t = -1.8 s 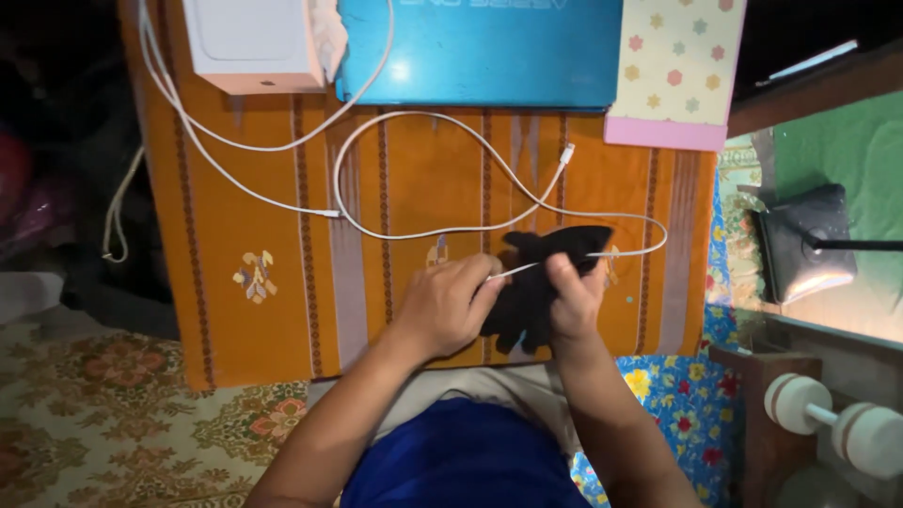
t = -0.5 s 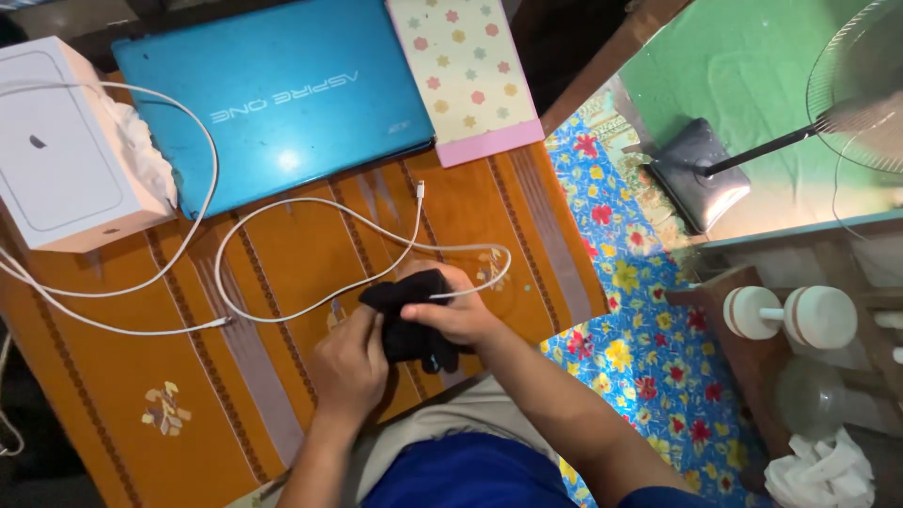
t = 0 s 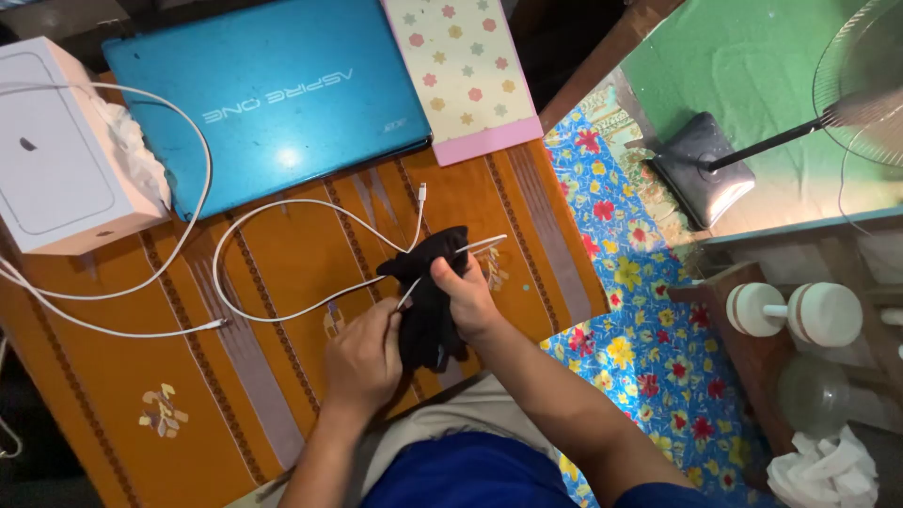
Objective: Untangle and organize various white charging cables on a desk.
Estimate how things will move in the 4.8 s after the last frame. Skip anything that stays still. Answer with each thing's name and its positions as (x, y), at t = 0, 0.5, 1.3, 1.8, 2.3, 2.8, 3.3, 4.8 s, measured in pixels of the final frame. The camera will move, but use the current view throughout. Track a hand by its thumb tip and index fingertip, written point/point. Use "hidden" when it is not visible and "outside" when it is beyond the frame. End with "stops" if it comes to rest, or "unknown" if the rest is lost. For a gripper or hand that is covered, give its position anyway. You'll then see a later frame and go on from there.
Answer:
black glove: (427, 296) (445, 286) (434, 295) (418, 321) (419, 323) (427, 328) (423, 326) (408, 310)
left hand: (395, 315)/(396, 306) (390, 313)/(389, 301) (397, 313)/(392, 307) (395, 322)/(392, 301) (383, 313)/(385, 300) (403, 329)/(401, 316) (408, 337)/(399, 316) (365, 325)/(353, 332)
right hand: (433, 269)/(422, 264) (459, 246)/(436, 245) (434, 268)/(428, 258) (402, 313)/(394, 294) (412, 319)/(401, 305) (450, 342)/(437, 321) (422, 341)/(433, 319) (404, 284)/(394, 269)

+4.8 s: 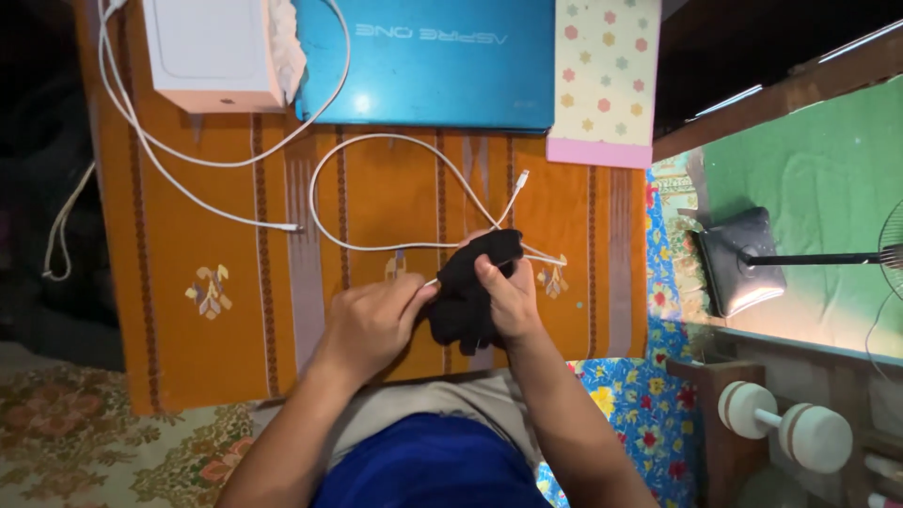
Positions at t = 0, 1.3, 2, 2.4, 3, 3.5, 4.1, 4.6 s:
white charging cable: (312, 190) (337, 208) (326, 229) (328, 221) (335, 206) (326, 191) (349, 174) (341, 179)
black glove: (470, 289) (485, 274) (504, 280) (501, 279) (505, 261) (491, 253) (499, 243) (486, 243)
left hand: (433, 289)/(419, 292) (433, 332)/(428, 320) (434, 354)/(430, 344) (442, 353)/(440, 340) (453, 344)/(450, 312) (468, 378)/(479, 366) (461, 253)/(465, 253) (442, 245)/(439, 243)
right hand: (477, 263)/(467, 247) (492, 245)/(481, 232) (518, 251)/(503, 244) (514, 248)/(501, 234) (518, 230)/(505, 213) (496, 227)/(491, 210) (505, 225)/(495, 216) (493, 241)/(489, 236)

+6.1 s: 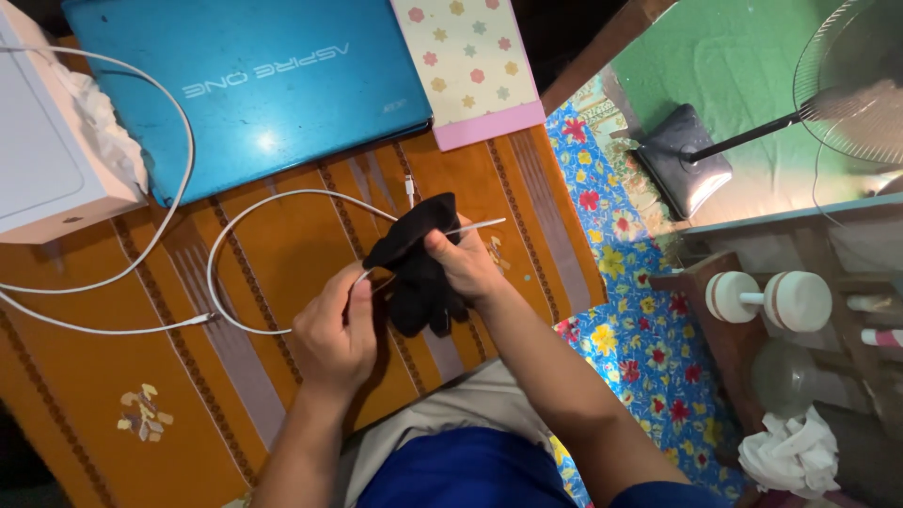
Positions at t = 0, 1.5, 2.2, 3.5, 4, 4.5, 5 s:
white charging cable: (210, 261) (206, 253) (205, 254) (206, 258) (429, 418) (331, 409) (364, 301)
black glove: (420, 265) (400, 258) (404, 268) (460, 321) (638, 336) (717, 286) (494, 388)
left hand: (365, 280)/(365, 267) (371, 282)/(368, 274) (372, 281)/(371, 275) (359, 337)/(346, 335) unknown
right hand: (432, 237)/(414, 229) (405, 248)/(393, 222) (413, 255)/(397, 234) (481, 271)/(446, 276) (684, 251)/(654, 259) (764, 249)/(722, 247) (484, 330)/(438, 359)

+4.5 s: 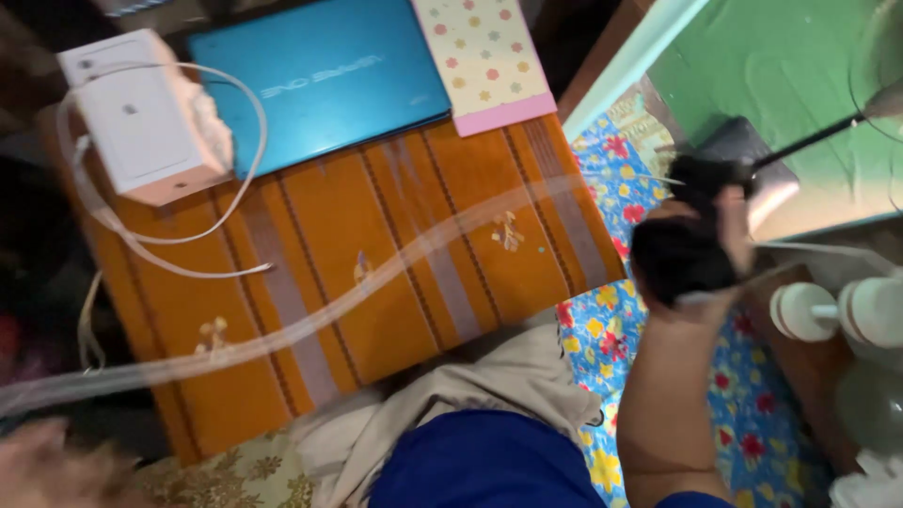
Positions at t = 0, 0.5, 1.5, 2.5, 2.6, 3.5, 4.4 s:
white charging cable: (339, 308) (379, 248) (377, 192) (310, 310) (304, 342) (228, 378) (477, 184)
black glove: (691, 237) (487, 334) (487, 309) (486, 316) (480, 301) (544, 222) (465, 315)
left hand: (119, 422)/(151, 405) (330, 259)/(343, 248) (392, 208)/(407, 196) (275, 192)/(270, 172) (279, 219)/(243, 189) (308, 296)/(303, 288) (360, 162)/(382, 119)
right hand: (730, 198)/(691, 200) (473, 273)/(437, 302) (482, 292)/(475, 276) (472, 311)/(463, 304) (471, 288)/(461, 284) (578, 173)/(530, 177) (463, 286)/(456, 281)

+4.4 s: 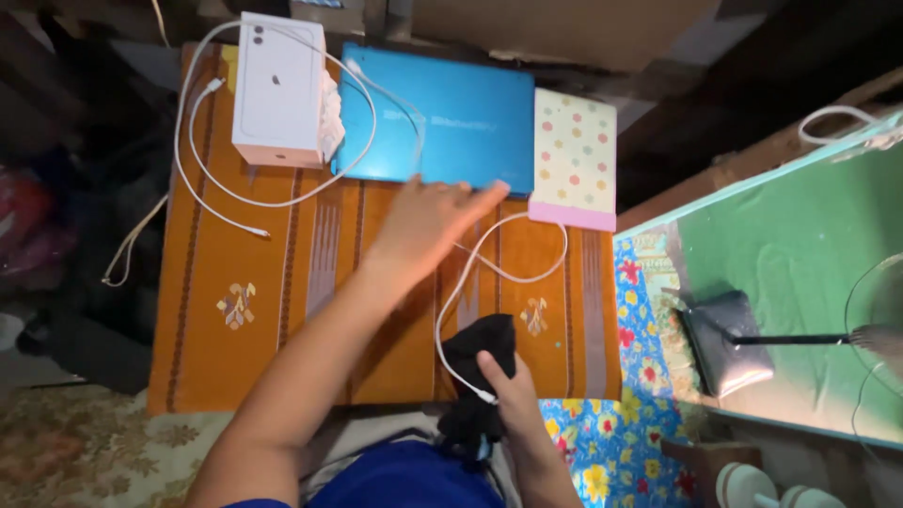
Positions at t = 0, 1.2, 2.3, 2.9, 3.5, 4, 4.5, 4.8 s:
white charging cable: (543, 271) (522, 273) (528, 275) (522, 274) (511, 269) (516, 264) stops
black glove: (476, 381) (427, 292) (457, 309) (454, 311) (446, 311) (456, 309) (454, 301) (453, 302)
left hand: (456, 213)/(494, 186) (404, 275)/(418, 258) (442, 299)/(441, 291) (423, 299)/(429, 293) (422, 301)/(431, 298) (421, 293)/(425, 285) (420, 291)/(412, 285) (417, 292)/(409, 283)
right hand: (486, 354)/(478, 344) (448, 268)/(440, 241) (460, 279)/(458, 275) (456, 282)/(460, 281) (449, 280)/(454, 281) (467, 274)/(474, 270) (468, 265)/(470, 263) (464, 266)/(466, 265)

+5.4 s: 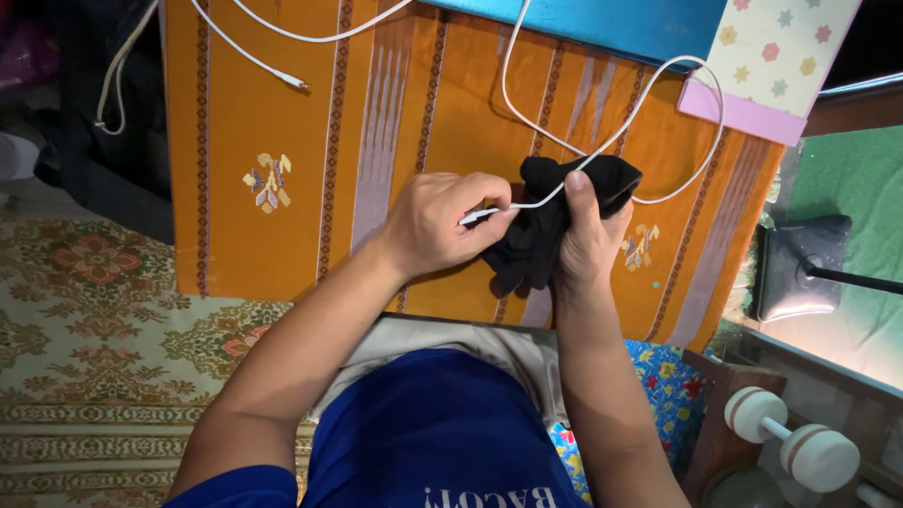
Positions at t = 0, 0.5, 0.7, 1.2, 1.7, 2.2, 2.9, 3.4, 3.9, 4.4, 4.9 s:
left hand: (509, 212)/(501, 201) (509, 207)/(505, 198) (515, 208)/(503, 197) (514, 212)/(506, 206) (510, 202)/(500, 194) (509, 208)/(502, 199) (514, 211)/(504, 201) (512, 209)/(496, 201) (510, 213)/(499, 208) (503, 223)/(503, 221) (509, 205)/(513, 188)
right hand: (574, 174)/(574, 172) (575, 175)/(574, 172) (576, 176)/(577, 174) (568, 178)/(568, 178) (569, 187)/(574, 181) (568, 187)/(571, 180) (564, 189)/(565, 186) (570, 192)/(569, 186) (571, 195)/(574, 181) (547, 197)/(556, 184) (566, 187)/(578, 166)

